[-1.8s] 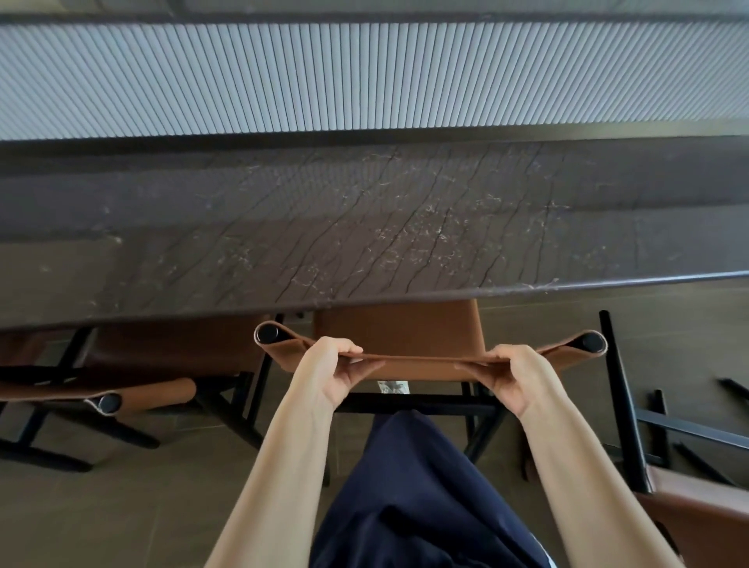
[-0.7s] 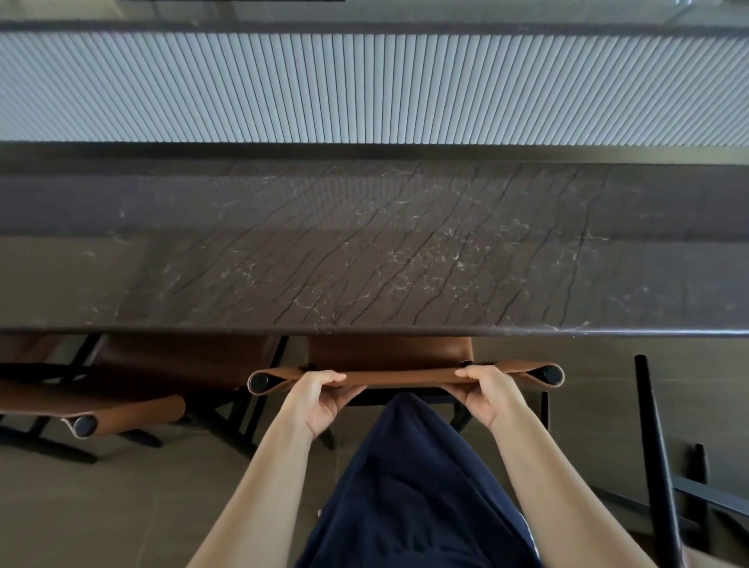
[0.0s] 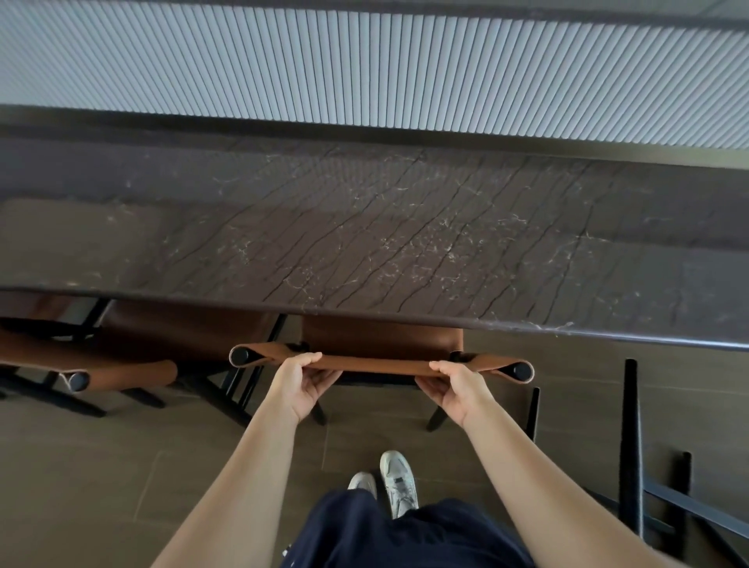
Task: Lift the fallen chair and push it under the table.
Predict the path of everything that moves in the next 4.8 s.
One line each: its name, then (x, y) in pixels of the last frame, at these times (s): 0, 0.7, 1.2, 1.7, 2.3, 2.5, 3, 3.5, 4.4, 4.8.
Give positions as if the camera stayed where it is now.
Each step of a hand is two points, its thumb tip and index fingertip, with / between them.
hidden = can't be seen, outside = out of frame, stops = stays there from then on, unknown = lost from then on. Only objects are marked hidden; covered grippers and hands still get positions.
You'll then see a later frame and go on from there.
brown leather chair with black frame: (380, 360) (382, 360) (382, 360) (384, 363) (361, 372) stops
left hand: (323, 358)/(325, 354) (319, 359)/(324, 357) (318, 362)/(324, 359) (317, 368)/(324, 365) (313, 379)/(328, 378) (313, 402)/(330, 402) (406, 503)/(426, 505) outside outside outside
right hand: (426, 369)/(430, 364) (428, 366)/(428, 365) (429, 371)/(431, 368) (431, 374)/(434, 372) (438, 399)/(431, 392) (434, 434)/(425, 419) outside outside outside outside

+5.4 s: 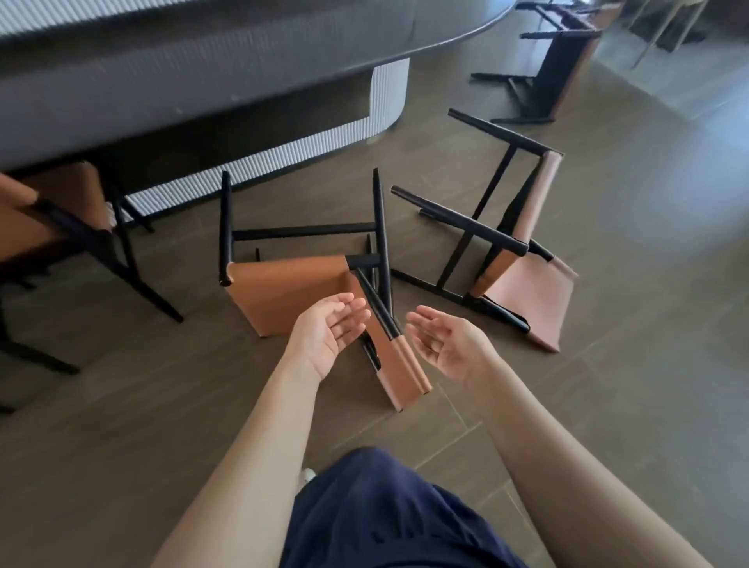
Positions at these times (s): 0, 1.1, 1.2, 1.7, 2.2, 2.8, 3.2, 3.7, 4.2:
brown leather chair with black frame: (328, 287) (328, 287) (328, 287) (328, 287) (328, 287) (328, 287) (328, 287) (340, 301) (348, 322)
left hand: (340, 309)/(354, 297) (419, 535)/(428, 511) (434, 532)/(442, 509) (473, 491)/(477, 471) (428, 444)/(427, 438) (405, 417)/(406, 411) (408, 420)/(408, 406) (409, 429)/(403, 413) (416, 444)/(412, 426)
right hand: (429, 324)/(415, 313) (513, 472)/(491, 464) (520, 467)/(497, 460) (524, 435)/(507, 436) (462, 421)/(452, 423) (418, 400)/(416, 398) (408, 394)/(408, 399) (410, 390)/(409, 395) (420, 415)/(421, 417)

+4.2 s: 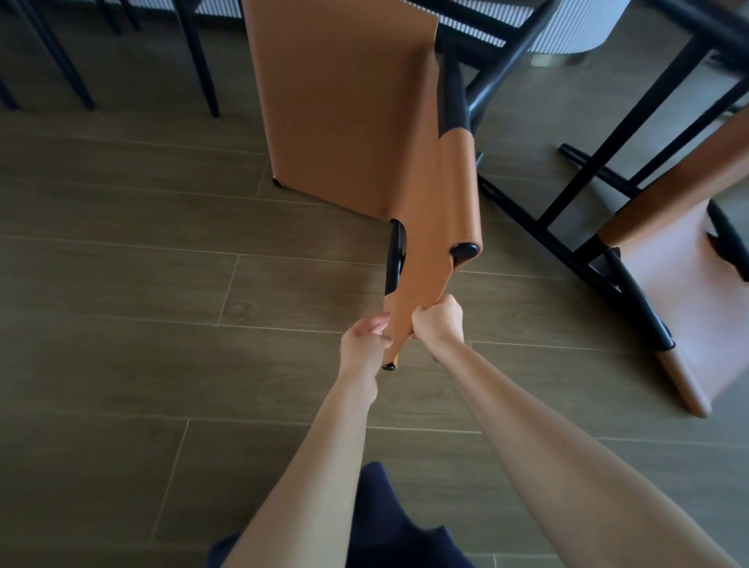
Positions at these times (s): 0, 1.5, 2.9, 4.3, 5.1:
brown leather chair with black frame: (389, 135) outside outside outside outside
left hand: (384, 350)/(395, 317) outside outside outside outside
right hand: (419, 310)/(420, 308) outside outside outside outside

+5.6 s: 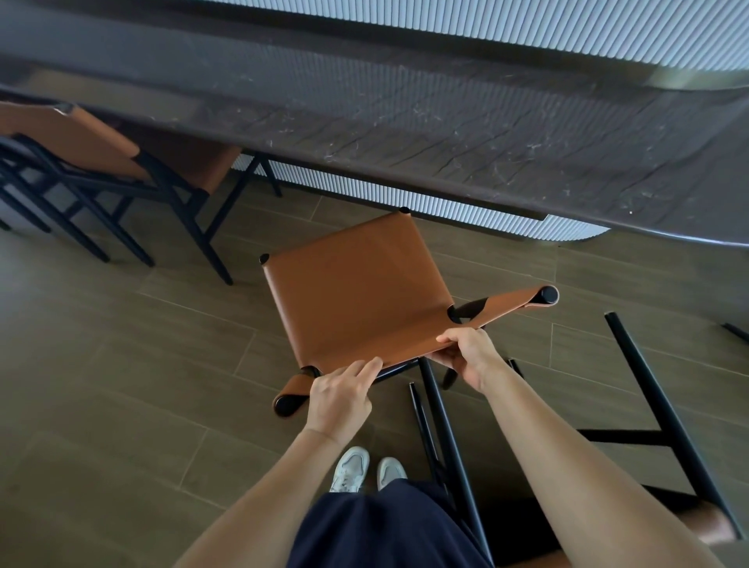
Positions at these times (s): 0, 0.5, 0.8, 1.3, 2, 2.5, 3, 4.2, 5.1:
brown leather chair with black frame: (374, 310) (376, 312) (375, 311) (373, 306) (340, 257) (313, 220) (311, 191) (276, 193) (231, 188)
left hand: (348, 403)/(375, 371) (348, 395)/(372, 367) (406, 433)/(402, 445) (340, 349)/(350, 354) (294, 252)/(293, 249) (243, 159)/(247, 168) (243, 130)/(252, 142) (210, 109)/(210, 111) (166, 156)/(159, 143)
right hand: (437, 341)/(435, 332) (437, 341)/(433, 331) (438, 326)/(436, 332) (467, 307)/(464, 304) (418, 227)/(418, 218) (379, 152)/(376, 152) (368, 121)/(364, 117) (332, 144)/(348, 151) (262, 188)/(265, 180)

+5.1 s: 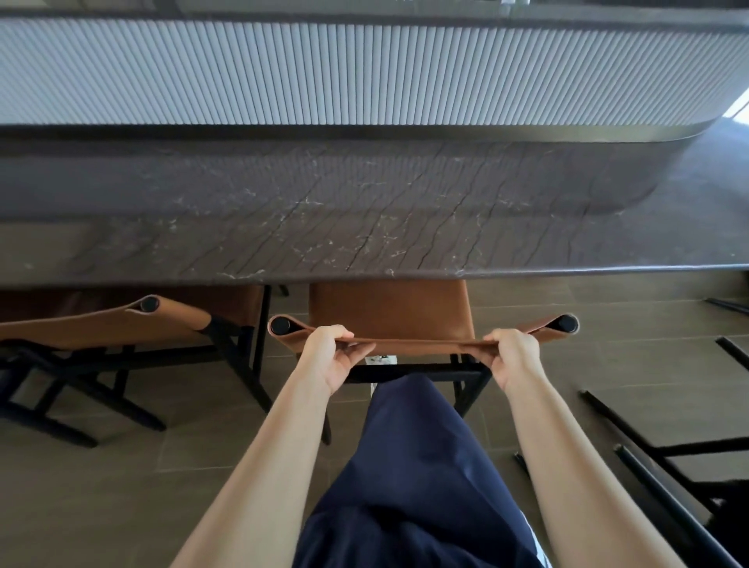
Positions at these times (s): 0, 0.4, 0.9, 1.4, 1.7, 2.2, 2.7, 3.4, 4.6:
brown leather chair with black frame: (404, 343) (388, 342) (375, 334) (375, 322) (372, 322) (372, 323) (386, 327) stops
left hand: (354, 340)/(348, 328) (333, 342)/(332, 329) (313, 319)/(317, 314) (312, 308)/(315, 300) (312, 305)/(314, 298) (310, 292)/(314, 298) (344, 327)/(360, 316) (475, 442)/(489, 430) outside
right hand: (483, 343)/(486, 334) (449, 345)/(456, 336) (434, 330)/(437, 326) (436, 318)/(432, 315) (431, 314)/(428, 312) (437, 311)/(429, 315) (485, 346)/(463, 338) (629, 481)/(598, 457) outside

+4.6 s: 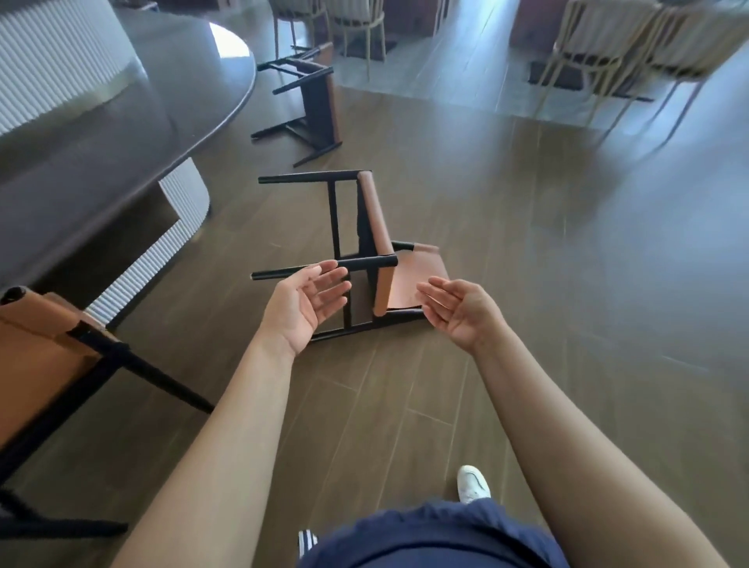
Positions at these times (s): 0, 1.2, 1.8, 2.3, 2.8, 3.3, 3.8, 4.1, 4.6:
left hand: (319, 272)/(336, 265) (540, 133)/(552, 132) (544, 104)/(552, 100) (511, 113)/(515, 111) (480, 115)/(481, 113) (491, 116)/(484, 113) (473, 152)/(468, 150) (456, 183)/(453, 182) (436, 235)/(434, 231)
right hand: (442, 289)/(427, 282) (616, 145)/(606, 137) (605, 112)/(595, 106) (552, 101)/(543, 98) (505, 101)/(495, 98) (492, 101)/(485, 102) (472, 141)/(466, 143) (457, 177)/(453, 179) (438, 229)/(435, 231)

